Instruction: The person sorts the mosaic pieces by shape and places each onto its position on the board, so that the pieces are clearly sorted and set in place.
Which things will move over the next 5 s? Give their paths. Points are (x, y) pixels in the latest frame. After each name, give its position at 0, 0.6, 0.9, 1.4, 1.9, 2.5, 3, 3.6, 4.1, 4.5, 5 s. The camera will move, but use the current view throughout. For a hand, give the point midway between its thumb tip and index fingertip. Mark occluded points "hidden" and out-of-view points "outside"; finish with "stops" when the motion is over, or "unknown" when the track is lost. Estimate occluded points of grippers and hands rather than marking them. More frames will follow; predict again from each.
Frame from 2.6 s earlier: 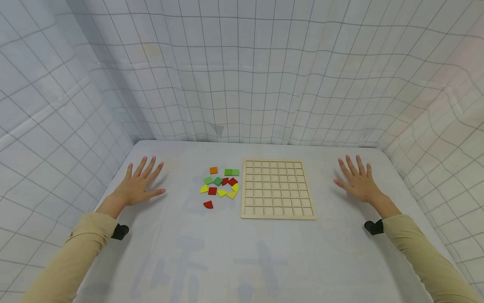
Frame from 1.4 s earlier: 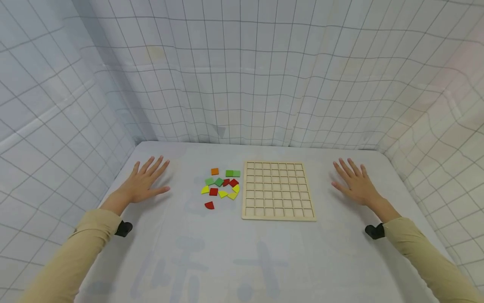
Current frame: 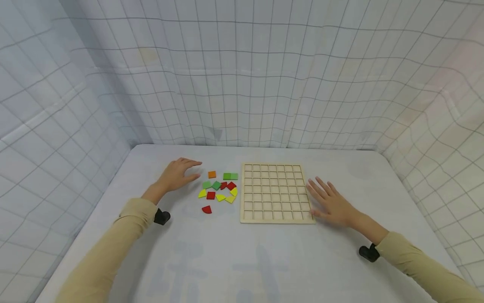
orange square tile: (212, 174) (212, 174) (212, 175) (212, 174) (212, 175) (212, 174) (213, 175) (212, 174) (213, 171) (219, 170) (229, 170)
left hand: (193, 170) (202, 172) (204, 174) (204, 174) (204, 174) (204, 175) (205, 175) (204, 174) (205, 173) (211, 172) (221, 171)
right hand: (301, 198) (298, 204) (298, 206) stops

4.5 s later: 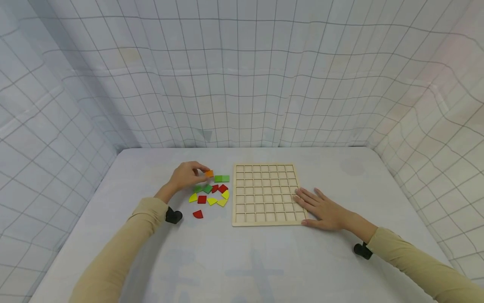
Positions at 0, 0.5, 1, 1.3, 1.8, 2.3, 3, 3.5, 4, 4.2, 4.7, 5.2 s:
orange square tile: (209, 173) (220, 172) (233, 171) (239, 172) (249, 172) (260, 169) (275, 167) (283, 165) (289, 166) stops
left hand: (202, 175) (212, 173) (226, 173) (231, 173) (241, 173) (252, 169) (267, 167) (275, 165) (280, 165) stops

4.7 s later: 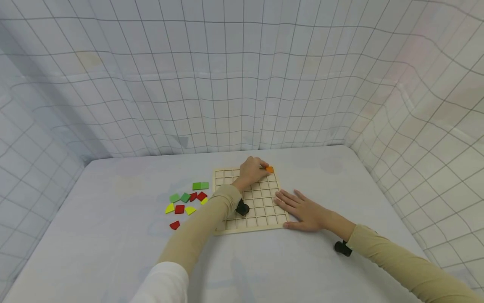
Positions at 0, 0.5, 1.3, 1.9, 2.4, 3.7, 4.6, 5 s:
left hand: (262, 169) (262, 170) (260, 169) (249, 168) (237, 168) (204, 174) (188, 180) (188, 184)

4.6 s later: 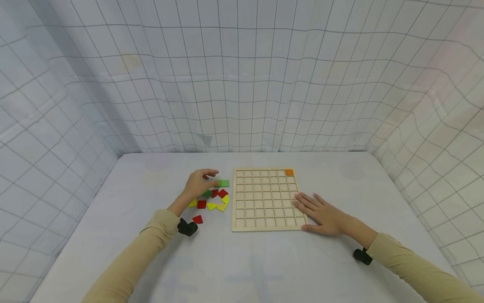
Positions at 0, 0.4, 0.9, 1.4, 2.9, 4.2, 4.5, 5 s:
lime green square tile: (219, 183) (219, 183) (219, 183) (218, 182) (217, 182) (232, 172) (240, 170) (253, 171)
left hand: (211, 177) (211, 180) (211, 183) (212, 183) (211, 182) (224, 173) (233, 171) (246, 171)

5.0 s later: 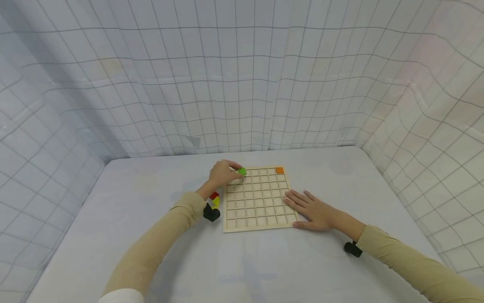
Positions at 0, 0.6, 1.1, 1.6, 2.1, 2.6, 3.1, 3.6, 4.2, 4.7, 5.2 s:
lime green square tile: (242, 172) (253, 172) (260, 174) (264, 171) (269, 171) stops
left hand: (235, 172) (246, 171) (254, 174) (258, 172) (262, 171) (264, 170) (265, 170) (265, 170) (265, 171) (265, 170) (260, 169)

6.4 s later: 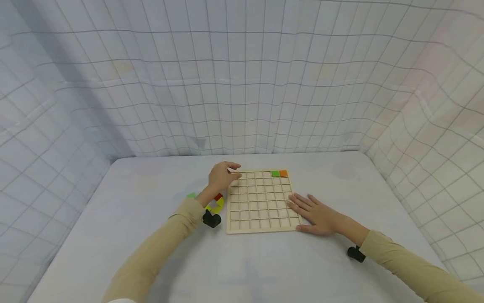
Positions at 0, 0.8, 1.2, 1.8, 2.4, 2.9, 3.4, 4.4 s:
left hand: (233, 170) (216, 173) (207, 177) (196, 186) (193, 192) stops

